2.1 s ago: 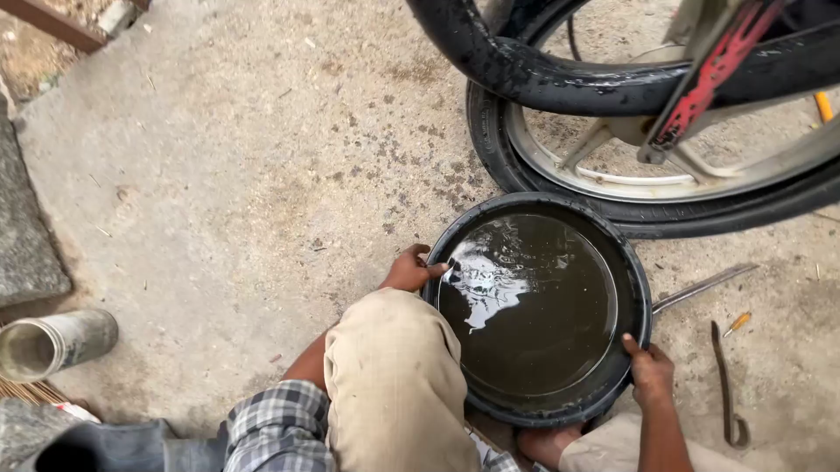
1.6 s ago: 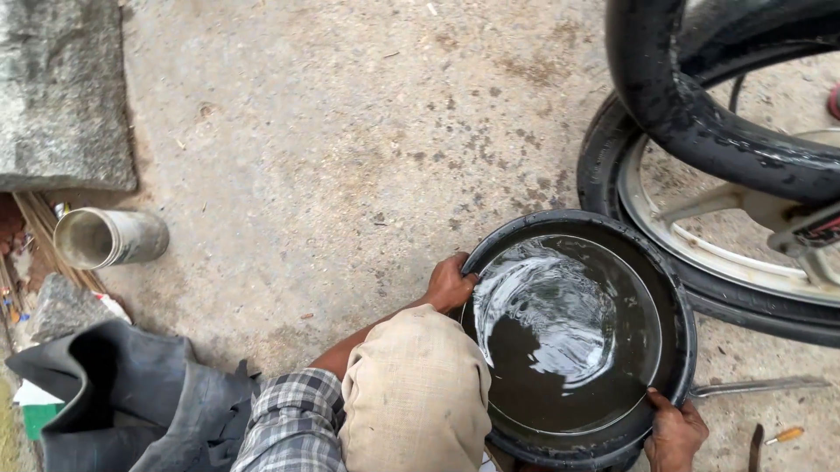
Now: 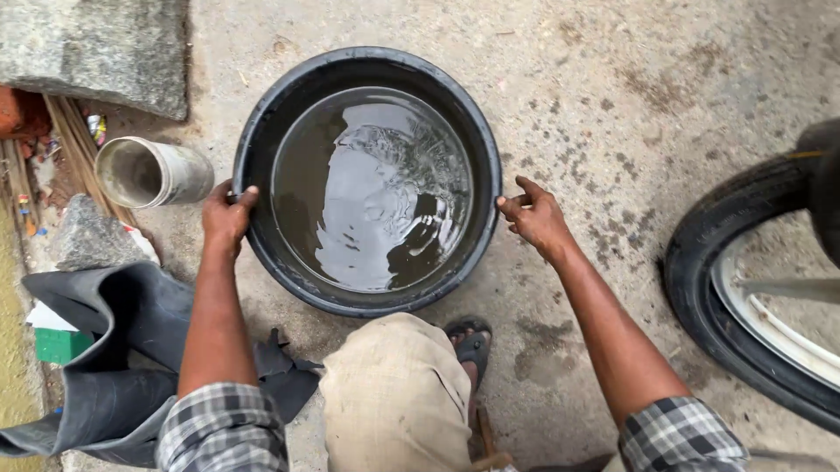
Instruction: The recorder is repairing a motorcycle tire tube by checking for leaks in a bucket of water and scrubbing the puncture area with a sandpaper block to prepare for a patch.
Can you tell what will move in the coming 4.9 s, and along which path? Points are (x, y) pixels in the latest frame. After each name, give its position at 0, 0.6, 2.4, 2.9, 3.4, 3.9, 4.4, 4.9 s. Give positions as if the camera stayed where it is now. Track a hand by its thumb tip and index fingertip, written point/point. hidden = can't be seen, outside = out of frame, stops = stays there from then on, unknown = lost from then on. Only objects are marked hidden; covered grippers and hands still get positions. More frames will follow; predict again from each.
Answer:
black plastic basin: (367, 181) (664, 282) stops
left hand: (254, 191)/(241, 182) outside unknown
right hand: (500, 198)/(518, 180) outside outside unknown

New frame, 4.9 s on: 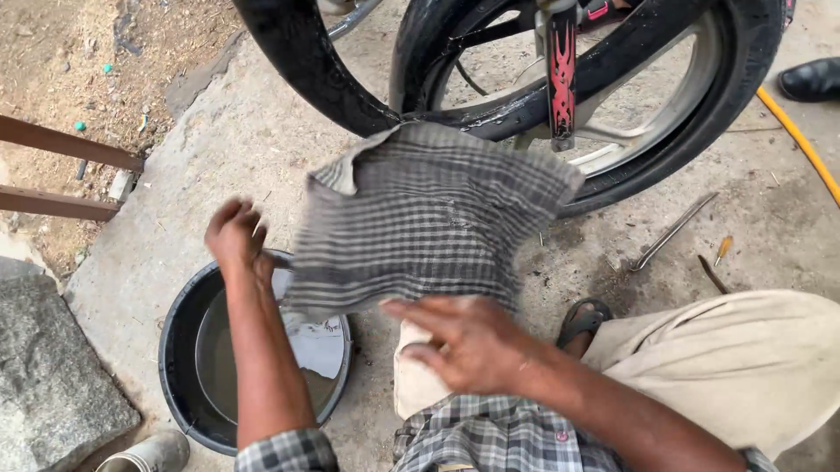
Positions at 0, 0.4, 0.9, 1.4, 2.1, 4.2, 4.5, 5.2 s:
grey checked cloth: (427, 223) (428, 254) (425, 257) (432, 259) (429, 262) (430, 308) stops
black inner tube with blue stripe: (407, 121) (407, 121) (407, 121) (407, 121) (407, 121) hidden hidden (466, 315)
left hand: (254, 206)/(238, 189) (399, 245)/(388, 212) (331, 250)/(389, 253) (369, 256)/(368, 255) (383, 282)/(386, 273) (434, 325)/(421, 293) (347, 270)/(356, 262) (350, 203)/(349, 200)
right hand: (408, 347)/(392, 292) (452, 280)/(454, 235) (510, 226)/(449, 238) (481, 252)/(485, 228) (487, 317)/(478, 282) unknown

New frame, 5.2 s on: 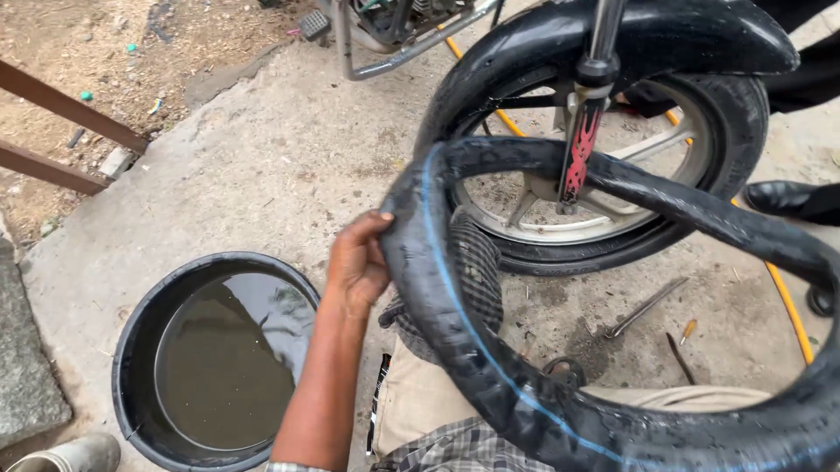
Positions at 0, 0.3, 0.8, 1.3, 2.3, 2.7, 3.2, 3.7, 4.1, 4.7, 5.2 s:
grey checked cloth: (470, 282) (470, 282) (470, 282) (470, 282) (470, 282) (470, 282) (470, 282) (470, 282) (470, 282) (443, 313) (472, 327)
black inner tube with blue stripe: (472, 341) (419, 370) (458, 322) (446, 336) (451, 269) (450, 270) (457, 279) (457, 281) (452, 276) (459, 273) (459, 273)
left hand: (388, 217)/(387, 213) (300, 293)/(229, 245) (407, 272)/(397, 222) (369, 342)/(325, 279) (354, 255)/(348, 261) (364, 251)/(328, 238) (402, 225)/(405, 208) (402, 218)/(414, 205) (383, 223)/(389, 208) (393, 322)/(351, 286) (402, 310)/(346, 273)
right hand: (839, 219)/(832, 202) (795, 213)/(782, 195) (628, 312)/(653, 298) (626, 206)/(618, 188) (514, 279)/(514, 273) (504, 274)/(502, 272) (497, 267)/(488, 268) (474, 271)/(466, 258) (491, 265)/(483, 256) (480, 357)/(486, 336) (539, 359)/(531, 355)

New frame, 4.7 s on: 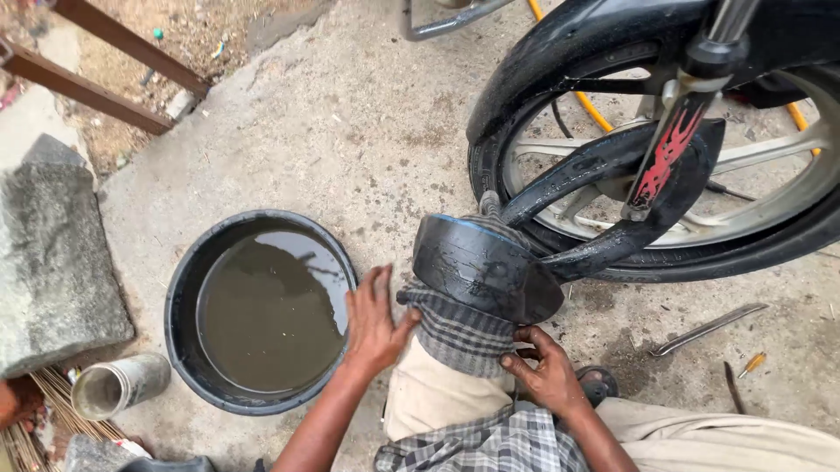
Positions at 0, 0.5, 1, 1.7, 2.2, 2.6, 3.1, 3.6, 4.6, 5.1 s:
grey checked cloth: (462, 330) (482, 339) (490, 369) (481, 337) (477, 341) (478, 344) (477, 344) (497, 348) (450, 307) (455, 311)
left hand: (418, 309)/(380, 265) (428, 299)/(375, 253) (429, 392)/(459, 372) (450, 360)/(438, 350) (449, 363)/(432, 358) (455, 362)/(434, 356) (450, 355)/(430, 352) (468, 342)/(449, 324) (440, 221)/(438, 192) (466, 238)/(458, 229)
right hand: (502, 359)/(513, 336) (567, 374)/(558, 367) outside/(591, 450) outside outside/(523, 461) outside outside (596, 383)/(588, 367) (488, 269)/(481, 250) (511, 289)/(493, 269)

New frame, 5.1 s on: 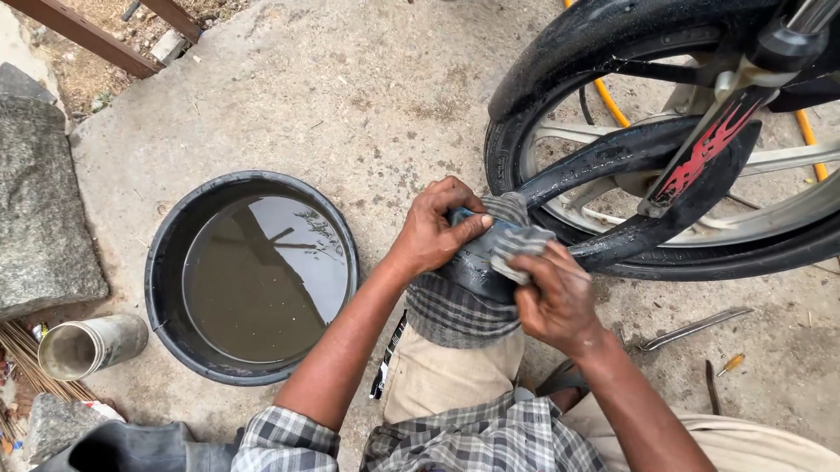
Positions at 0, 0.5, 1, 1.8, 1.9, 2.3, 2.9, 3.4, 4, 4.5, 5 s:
grey checked cloth: (475, 299) (474, 298) (474, 300) (485, 292) (483, 294) (489, 321) (466, 278) (473, 295) (472, 293) (467, 306) (481, 288)
black inner tube with blue stripe: (492, 252) (504, 241) (506, 244) (487, 250) (487, 248) (508, 253) (504, 227) (500, 242) (493, 238) (497, 250) (491, 243)
left hand: (489, 222)/(480, 212) (488, 221)/(481, 211) (494, 223)/(486, 213) (493, 218)/(483, 208) (490, 220)/(480, 211) (480, 259)/(478, 240) (454, 204)/(451, 188) (492, 222)/(472, 217) (494, 215)/(486, 212) (495, 219)/(479, 211) (510, 222)/(494, 213)
right hand: (532, 279)/(518, 258) (515, 303)/(496, 290) (480, 318)/(471, 296) (456, 313)/(516, 257) (457, 323)/(510, 264) (570, 347)/(579, 311) (449, 286)/(457, 233) (461, 326)/(456, 283) (473, 302)/(477, 241) (475, 336)/(499, 284) (476, 297)/(491, 246)

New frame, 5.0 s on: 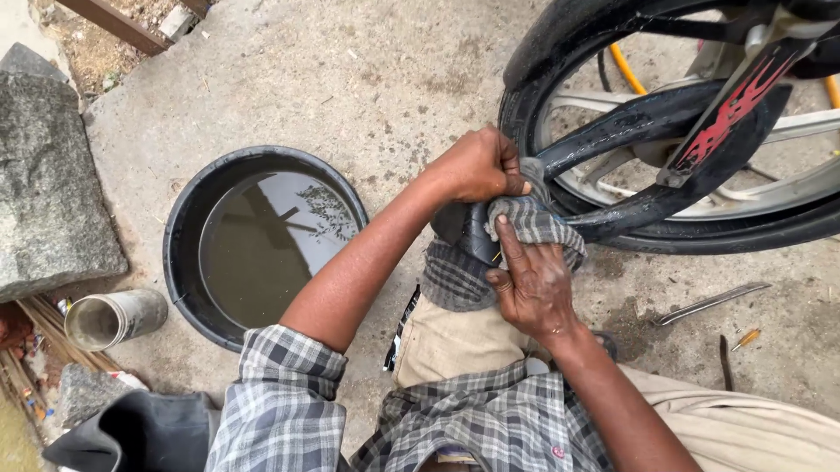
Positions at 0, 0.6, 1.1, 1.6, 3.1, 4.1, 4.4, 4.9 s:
grey checked cloth: (492, 256) (474, 258) (484, 270) (490, 261) (506, 240) (490, 280) (496, 261) (504, 262)
right hand: (487, 266)/(502, 213) (505, 238)/(505, 205) (474, 303)/(457, 267) (499, 264)/(499, 219) (476, 277)/(488, 208) (523, 288)/(568, 247) (489, 253)/(540, 190) (490, 269)/(530, 207)

